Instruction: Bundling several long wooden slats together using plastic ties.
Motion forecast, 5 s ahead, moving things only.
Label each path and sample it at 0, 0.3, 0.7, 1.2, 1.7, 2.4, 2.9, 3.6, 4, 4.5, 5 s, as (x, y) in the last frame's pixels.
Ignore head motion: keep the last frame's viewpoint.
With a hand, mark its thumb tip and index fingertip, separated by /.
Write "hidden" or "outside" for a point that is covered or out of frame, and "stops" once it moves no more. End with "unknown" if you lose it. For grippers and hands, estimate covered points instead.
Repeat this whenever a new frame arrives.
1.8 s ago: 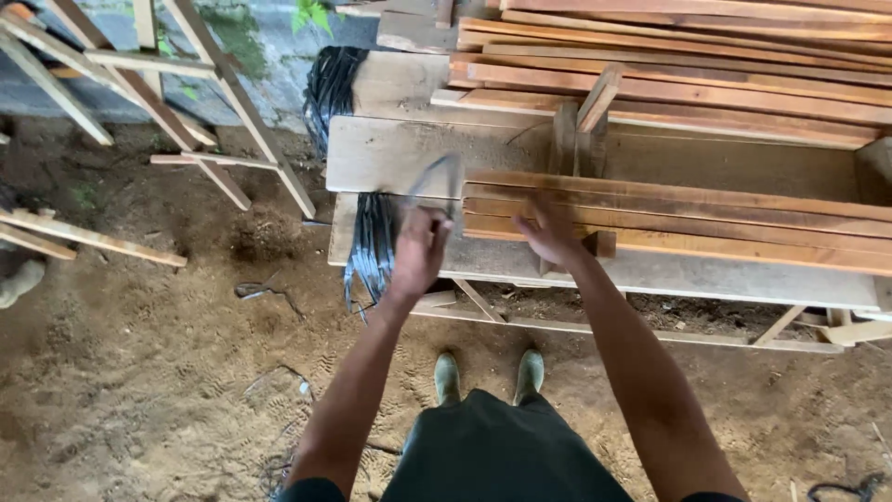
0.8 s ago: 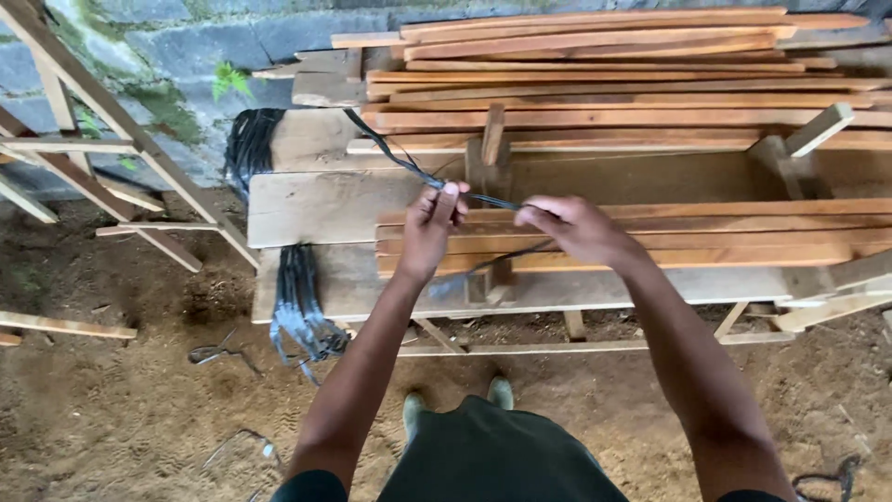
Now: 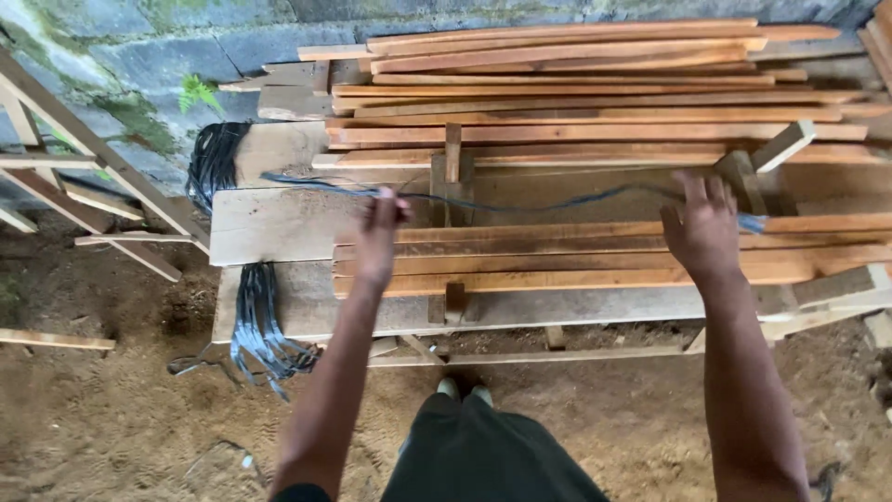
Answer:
black plastic tie strip: (516, 209) (507, 236) (504, 218) (551, 167) (582, 175) (612, 172) (620, 181) (573, 239) (555, 252) (519, 252) (535, 231)
left hand: (383, 193)/(404, 200) (460, 222)/(467, 218) (452, 210)/(457, 207) (482, 187)/(475, 183) (555, 300)/(556, 299) (530, 294)/(508, 269) (535, 289)/(526, 280) (527, 315)/(528, 314) (499, 355)/(498, 351) (488, 339)/(495, 341) (545, 235)/(546, 240)
right hand: (671, 209)/(676, 174) (513, 223)/(514, 191) (505, 224)/(503, 223) (592, 176)/(594, 171) (595, 179)/(594, 172) (564, 204)/(554, 208) (562, 210)/(564, 212) (586, 276)/(583, 252) (560, 287)/(556, 270) (517, 270)/(508, 261) (548, 278)/(545, 275)

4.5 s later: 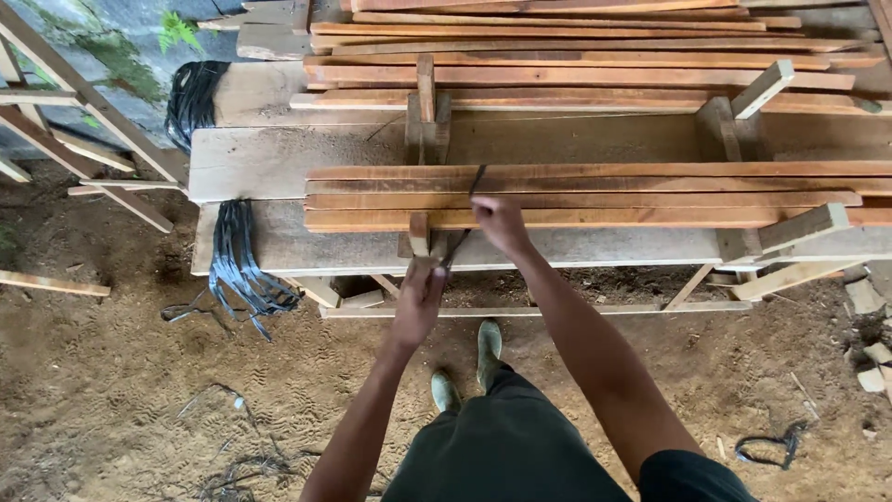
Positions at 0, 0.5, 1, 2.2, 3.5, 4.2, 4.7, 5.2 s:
black plastic tie strip: (475, 188) (489, 166) (486, 175) (466, 175) (472, 166) (476, 165) (469, 167) (472, 154)
bundle of long wooden slats: (599, 197) (602, 198) (586, 219) stops
left hand: (439, 269)/(447, 271) (496, 167)/(501, 175) (479, 118)/(489, 128) (475, 128)/(470, 131) (487, 131)/(480, 139) (478, 135)/(486, 151) (468, 121)/(475, 140) (470, 124)/(473, 127)
right hand: (477, 211)/(469, 203) (503, 213)/(501, 212) (507, 133)/(515, 142) (502, 135)/(498, 131) (491, 114)/(488, 126) (487, 125)/(492, 139) (482, 141)/(485, 136) (475, 105)/(480, 115)

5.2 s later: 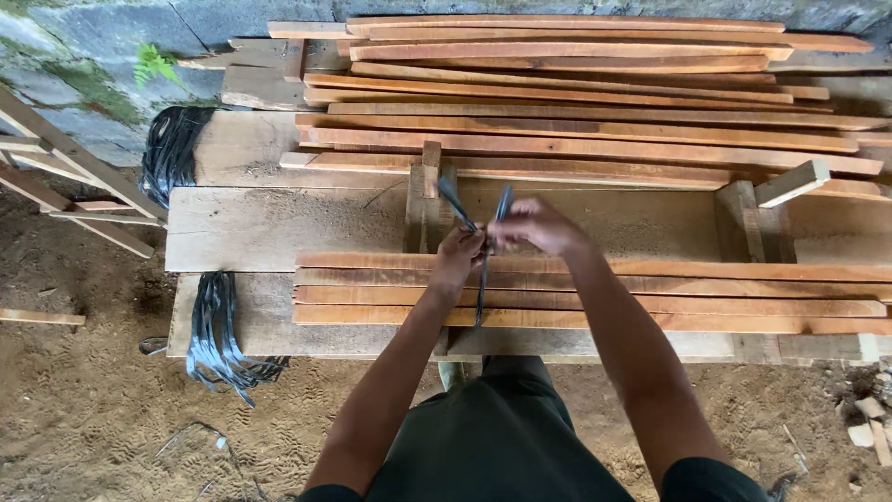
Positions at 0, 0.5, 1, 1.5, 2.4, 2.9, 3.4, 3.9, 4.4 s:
bundle of long wooden slats: (592, 293) (592, 293) (592, 293) (592, 293) (592, 293) (618, 294) (614, 292) (601, 297) (594, 290)
left hand: (482, 229)/(484, 228) (481, 237)/(479, 236) (480, 238)/(478, 235) (469, 241)/(464, 233) (464, 240)/(468, 254) (464, 240)/(466, 250) (463, 230)/(477, 240) (461, 237)/(473, 243) (454, 264)/(463, 284)
right hand: (491, 227)/(495, 233) (483, 219)/(482, 225) (487, 237)/(490, 233) (479, 220)/(483, 223) (490, 226)/(499, 236) (493, 251)/(493, 239) (484, 235)/(494, 240) (485, 228)/(486, 231) (480, 208)/(479, 221)

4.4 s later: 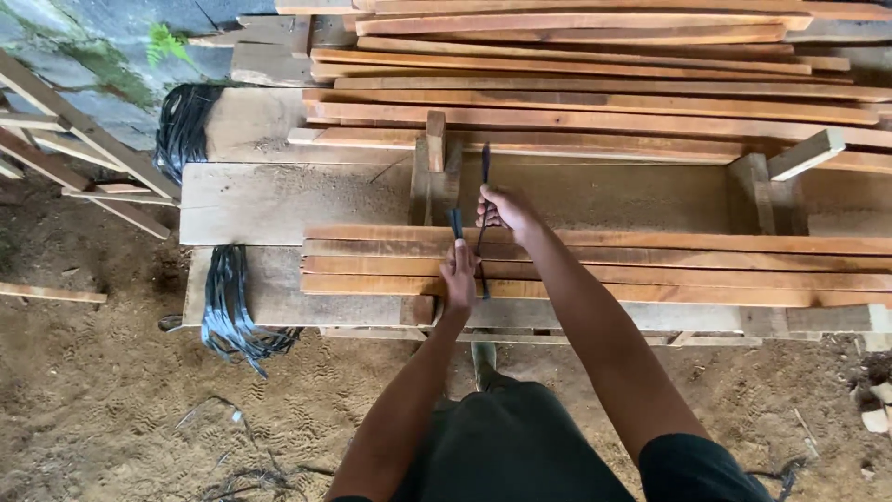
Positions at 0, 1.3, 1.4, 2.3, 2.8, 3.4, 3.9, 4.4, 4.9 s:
black plastic tie strip: (479, 245) (466, 229) (463, 228) (463, 223) (463, 234) (468, 239) (467, 243) (458, 242) (454, 228)
bundle of long wooden slats: (596, 266) (580, 268) (580, 268) (571, 271) (577, 267) (572, 268) (573, 273) stops
left hand: (456, 243)/(466, 263) (460, 238)/(470, 238) (463, 238)/(480, 239) (473, 226)/(484, 245) (457, 242)/(464, 267) (462, 243)/(480, 263) (454, 240)/(455, 243) (453, 246)/(472, 265) (448, 236)/(467, 255)
right hand: (482, 186)/(481, 199) (478, 177)/(479, 191) (478, 179)/(476, 193) (467, 186)/(468, 203) (468, 175)/(467, 194) (468, 183)/(469, 201) (468, 174)/(468, 193) (460, 186)/(463, 205) (467, 185)/(470, 205)

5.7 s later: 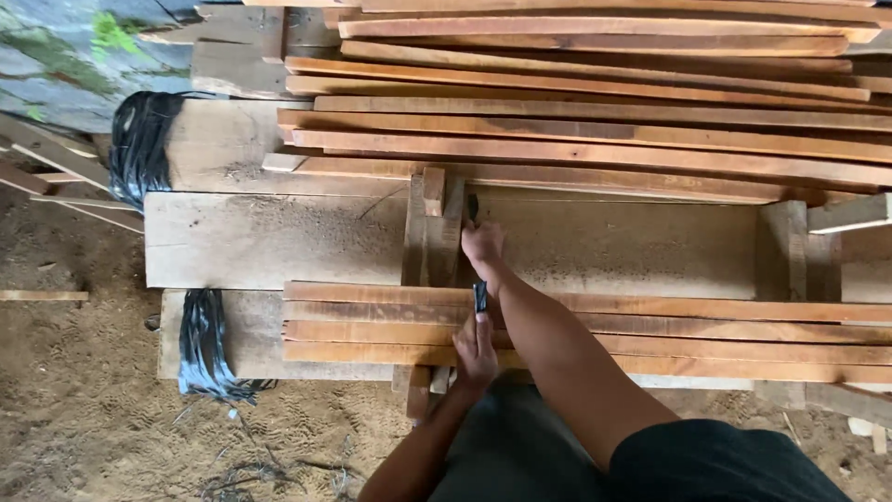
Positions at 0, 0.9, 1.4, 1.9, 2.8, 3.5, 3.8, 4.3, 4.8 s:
black plastic tie strip: (479, 296) (476, 292) (478, 299) (477, 295) (479, 317) (471, 313) (474, 317) (479, 313) (483, 323)
bundle of long wooden slats: (587, 333) (595, 340) (600, 339) (597, 337) (614, 328) stops
left hand: (477, 314)/(495, 334) (481, 333)/(480, 336) (475, 324)/(491, 342) (474, 321)/(487, 339) (445, 248)/(448, 262) (452, 291)/(447, 284) (470, 280)/(467, 274) (474, 281)/(468, 297) (481, 301)/(476, 278)
right hand: (467, 223)/(470, 243) (479, 222)/(476, 238) (477, 220)/(476, 242) (488, 218)/(484, 233) (490, 323)/(485, 313) (484, 319)/(478, 305) (484, 318)/(474, 303) (508, 315)/(501, 315) (507, 292)/(501, 294)

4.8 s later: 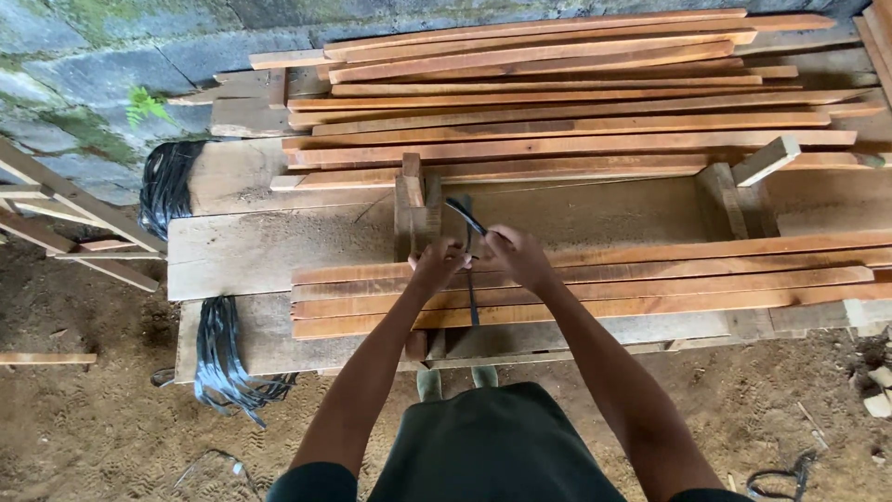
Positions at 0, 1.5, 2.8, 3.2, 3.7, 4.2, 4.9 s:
left hand: (467, 260)/(462, 244) (465, 267)/(455, 260) (457, 262)/(460, 257) (473, 271)/(458, 262) (468, 266)/(459, 262) (462, 269)/(457, 266) (467, 254)/(465, 270)
right hand: (486, 235)/(482, 242) (468, 266)/(464, 260) (468, 262)/(476, 268) (466, 263)/(468, 267) (468, 258)/(475, 261) (469, 251)/(477, 249) (468, 222)/(484, 232)

